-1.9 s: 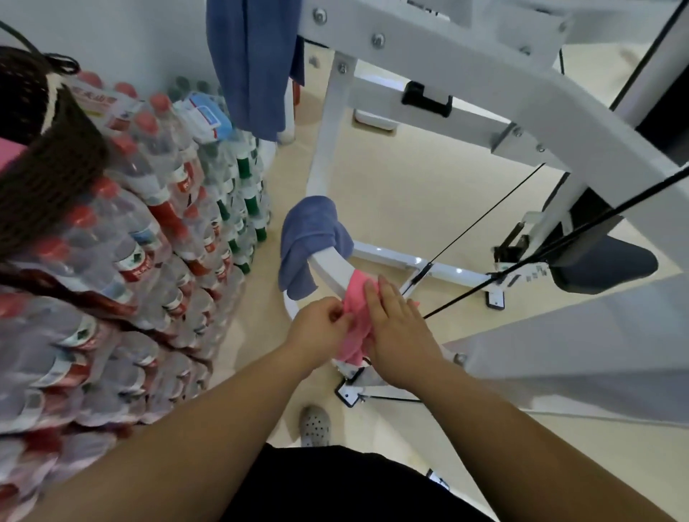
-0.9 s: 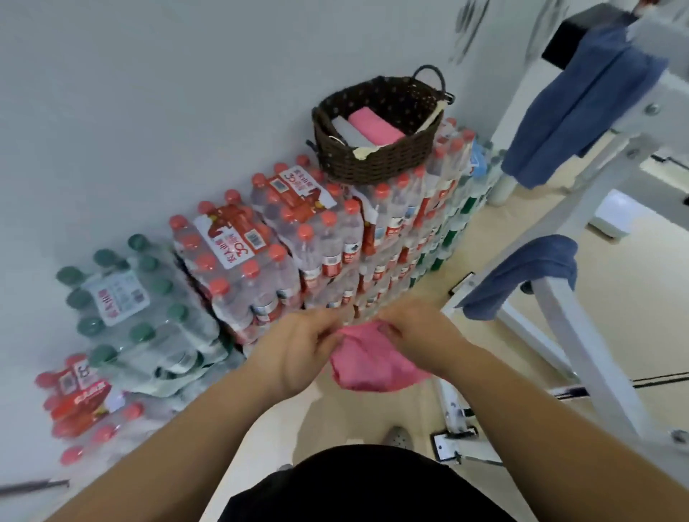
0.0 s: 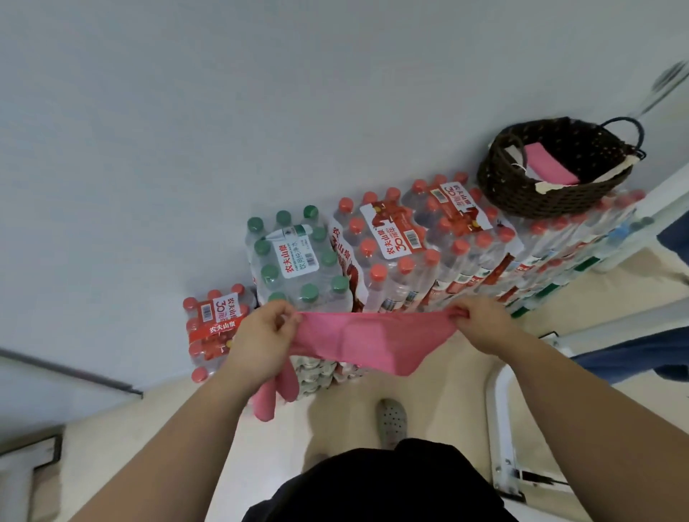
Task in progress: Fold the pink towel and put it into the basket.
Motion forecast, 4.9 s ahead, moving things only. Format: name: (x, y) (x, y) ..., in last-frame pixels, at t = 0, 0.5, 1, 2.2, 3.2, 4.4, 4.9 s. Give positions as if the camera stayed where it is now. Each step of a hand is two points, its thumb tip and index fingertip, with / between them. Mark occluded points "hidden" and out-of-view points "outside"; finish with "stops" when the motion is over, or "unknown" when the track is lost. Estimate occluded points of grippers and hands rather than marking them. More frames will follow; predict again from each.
pink towel: (361, 339) (397, 271) (402, 230) (393, 232) (386, 228) (365, 228) (362, 230)
left hand: (296, 315)/(298, 324) (333, 254)/(334, 263) (340, 182)/(334, 188) (422, 238)/(392, 205) (274, 246)/(271, 250) (279, 288)/(276, 265) (267, 289)/(260, 282)
right hand: (456, 317)/(441, 316) (469, 215)/(459, 221) (466, 158)/(468, 174) (422, 212)/(428, 181) (331, 238)/(341, 208) (290, 246)/(292, 241) (282, 246)/(293, 232)

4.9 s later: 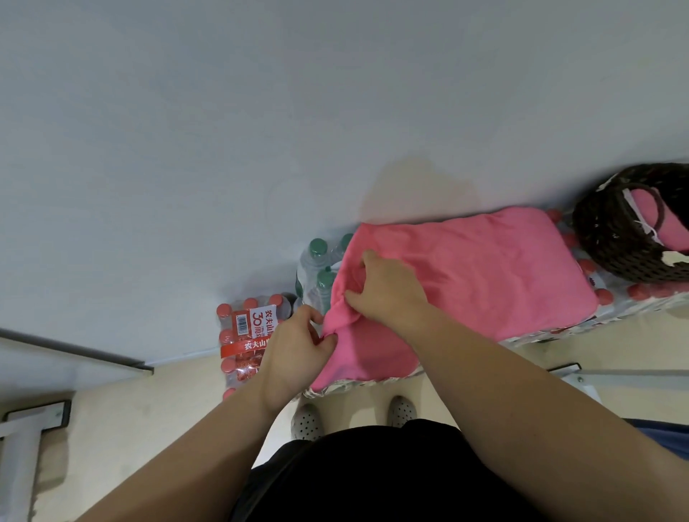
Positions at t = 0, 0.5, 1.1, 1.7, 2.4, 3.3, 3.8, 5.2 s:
pink towel: (454, 285) (448, 286) (427, 289) (495, 282) (510, 275) (522, 278) (521, 273) (398, 297)
left hand: (331, 337)/(324, 328) (325, 341)/(319, 330) (298, 368)/(300, 352) (470, 325)/(476, 300) (532, 303)/(523, 276) (480, 316)/(467, 326) (486, 333)/(491, 338) (302, 350)/(293, 343)
right hand: (352, 286)/(365, 269) (369, 257)/(355, 248) (276, 254)/(282, 243) (434, 219)/(416, 194) (511, 241)/(490, 215) (462, 266)/(445, 239) (434, 256)/(429, 231) (347, 269)/(352, 226)

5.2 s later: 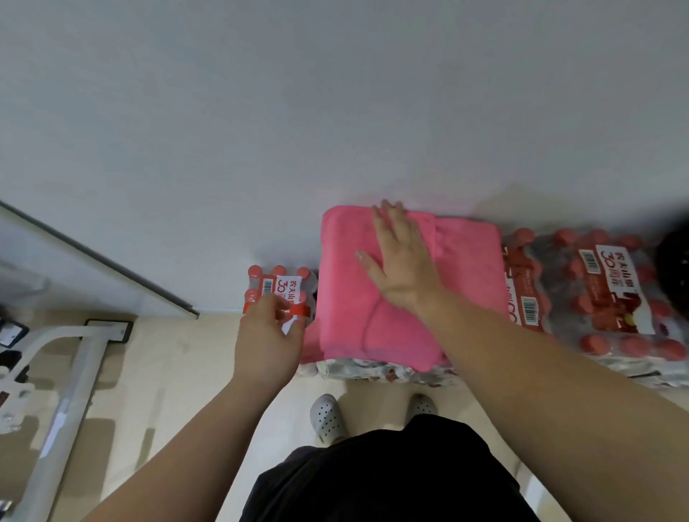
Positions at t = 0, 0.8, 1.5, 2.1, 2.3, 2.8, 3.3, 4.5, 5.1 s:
pink towel: (407, 291) (422, 291) (435, 288) (438, 283) (457, 283) (442, 288) (439, 292) (440, 317) (466, 340)
left hand: (300, 319)/(293, 310) (456, 326)/(440, 351) (450, 352)/(444, 360) (490, 355)/(484, 355) (515, 363)/(498, 363) (507, 357)/(503, 372) (435, 339)/(402, 295) (394, 259)/(394, 255) (410, 294)/(429, 286)
right hand: (360, 250)/(377, 210) (433, 256)/(425, 228) (444, 223)/(443, 203) (494, 230)/(482, 214) (513, 217)/(501, 207) (478, 262)/(477, 228) (454, 297)/(459, 247) (488, 259)/(489, 249) (544, 288)/(537, 284)

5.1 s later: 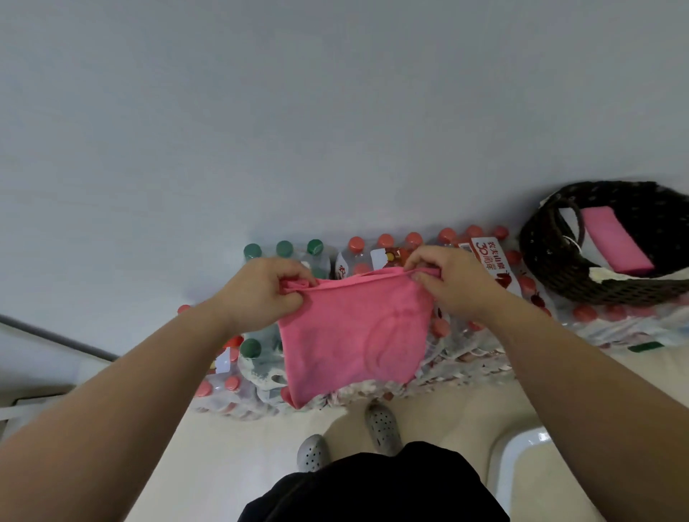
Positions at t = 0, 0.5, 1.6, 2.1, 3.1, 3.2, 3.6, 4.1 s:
pink towel: (355, 332) (391, 368) (368, 362) (345, 313) (348, 289) (349, 292) (347, 297) (342, 296)
left hand: (300, 299)/(316, 289) (307, 357)/(285, 357) (277, 322)/(286, 315) (265, 259)/(274, 256) (265, 276)/(275, 279) (268, 289)/(274, 298) (273, 327)/(279, 321) (330, 294)/(308, 259)
right hand: (415, 276)/(405, 273) (460, 323)/(460, 315) (436, 308)/(423, 285) (411, 255)/(404, 250) (420, 280)/(411, 271) (420, 295)/(413, 287) (407, 329)/(406, 322) (354, 290)/(370, 253)

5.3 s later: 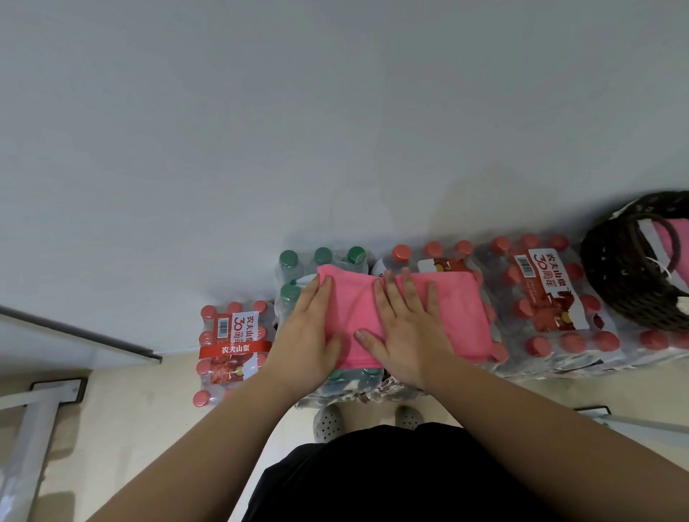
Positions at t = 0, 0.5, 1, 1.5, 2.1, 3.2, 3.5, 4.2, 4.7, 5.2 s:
pink towel: (401, 317) (460, 313) (464, 313) (455, 314) (444, 314) (433, 308) (468, 309) (478, 307) (475, 303) (453, 310)
left hand: (340, 330)/(326, 273) (438, 321)/(441, 249) (483, 318)/(480, 287) (487, 328)/(435, 276) (467, 363)/(429, 289) (412, 292)/(399, 279) (458, 281)/(447, 273) (484, 317)/(463, 264) (488, 313)/(459, 260) (465, 311)/(444, 265)
right hand: (358, 325)/(380, 277) (495, 274)/(475, 253) (491, 298)/(473, 283) (480, 317)/(476, 275) (445, 318)/(450, 267) (452, 342)/(446, 287) (494, 299)/(468, 264) (488, 315)/(471, 265) (474, 312)/(463, 267) (460, 308)/(460, 268)

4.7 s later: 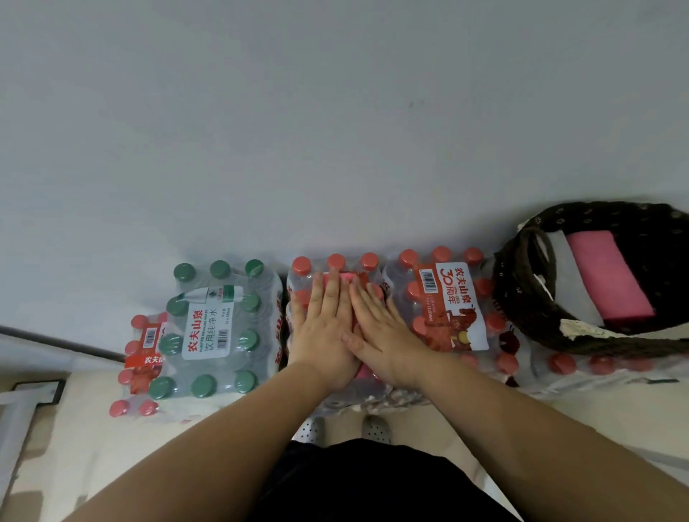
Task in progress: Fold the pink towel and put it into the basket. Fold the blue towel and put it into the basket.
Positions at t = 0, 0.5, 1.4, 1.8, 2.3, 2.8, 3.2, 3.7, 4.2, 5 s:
pink towel: (354, 321) (324, 326) (461, 249) outside outside (670, 275) (677, 268) (667, 268) (658, 275) outside
left hand: (369, 331)/(348, 275) (338, 330)/(332, 280) (459, 262)/(442, 184) (684, 243)/(669, 155) (637, 298)/(624, 250) (623, 310)/(609, 260) (621, 304)/(610, 260) (638, 295)/(619, 252) (621, 307)/(610, 252) outside
right hand: (339, 331)/(349, 282) (342, 325)/(348, 283) (471, 225)/(472, 183) (688, 195)/outside (675, 256)/(651, 245) (646, 277)/(644, 242) (618, 263)/(627, 239) (631, 267)/(636, 237) (645, 306)/(628, 246) outside

